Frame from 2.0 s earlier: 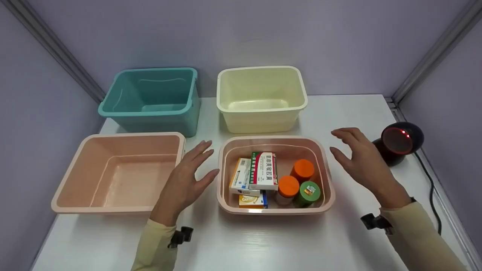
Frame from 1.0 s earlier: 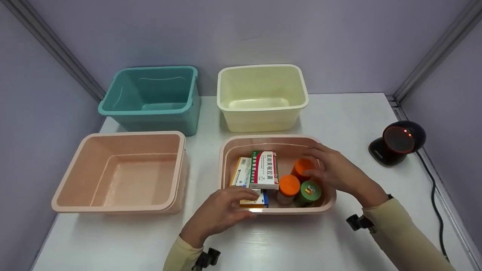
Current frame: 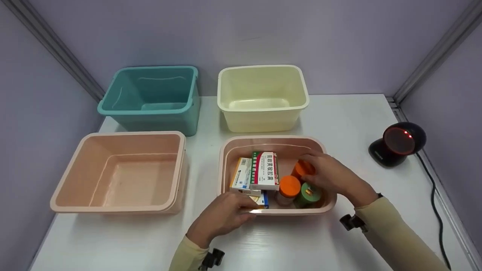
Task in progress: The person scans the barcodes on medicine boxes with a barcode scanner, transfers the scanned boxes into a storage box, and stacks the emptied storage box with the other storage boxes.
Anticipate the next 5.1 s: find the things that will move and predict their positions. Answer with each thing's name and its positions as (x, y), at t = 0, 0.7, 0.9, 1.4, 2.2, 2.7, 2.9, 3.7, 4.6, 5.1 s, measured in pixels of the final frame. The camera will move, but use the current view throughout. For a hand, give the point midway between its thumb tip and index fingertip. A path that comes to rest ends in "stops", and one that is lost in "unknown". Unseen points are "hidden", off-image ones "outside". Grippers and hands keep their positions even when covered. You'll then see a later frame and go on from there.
orange medicine bottle: (302, 171) (303, 169) (303, 168) (304, 163) (309, 157) (312, 153) (314, 151) (335, 141) (340, 140) (347, 136)
right hand: (298, 167) (298, 167) (299, 162) (304, 156) (310, 148) (313, 145) (315, 143) (334, 129) (340, 131) (346, 125)

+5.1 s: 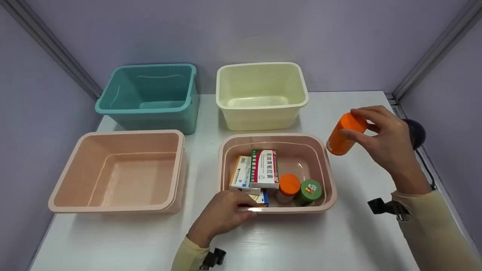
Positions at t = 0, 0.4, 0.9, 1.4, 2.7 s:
orange medicine bottle: (346, 134) (357, 134) (373, 137) (378, 138) (350, 120)
right hand: (345, 122) (356, 122) (375, 123) (380, 123) (350, 109)

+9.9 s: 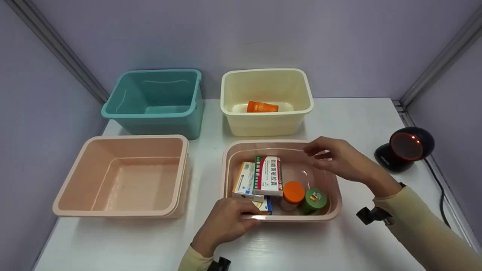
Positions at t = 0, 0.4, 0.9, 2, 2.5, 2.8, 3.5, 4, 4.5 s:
green medicine bottle: (313, 201) (313, 201) (313, 201) (312, 201) (317, 193) (321, 184) (329, 168) (340, 160) (348, 155)
right hand: (305, 156) (307, 172) (308, 190) (310, 199) (317, 190) (323, 179) (330, 163) (339, 153) (347, 144)

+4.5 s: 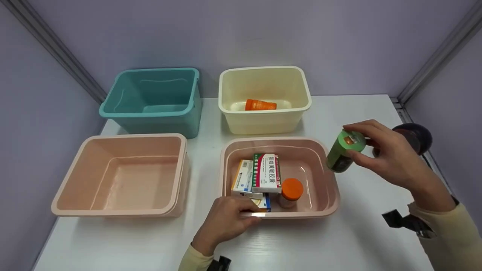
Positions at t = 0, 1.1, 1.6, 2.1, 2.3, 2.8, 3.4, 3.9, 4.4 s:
green medicine bottle: (345, 151) (360, 145) (358, 143) (362, 149) (360, 147) (370, 143) (371, 145) (378, 144) (393, 148)
right hand: (344, 140) (361, 134) (365, 135) (367, 136) (371, 136) (382, 129) (381, 132) (389, 131) (395, 131)

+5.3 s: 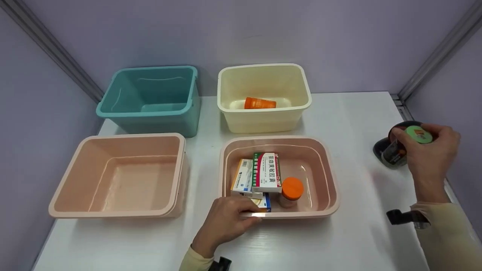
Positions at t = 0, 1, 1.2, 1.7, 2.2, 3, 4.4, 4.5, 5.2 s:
green medicine bottle: (405, 145) (400, 149) (399, 149) (400, 152) (399, 153) (400, 146) (412, 150) (415, 152) (406, 146)
right hand: (407, 127) (405, 132) (407, 134) (407, 139) (405, 141) (403, 137) (417, 131) (421, 130) (412, 137)

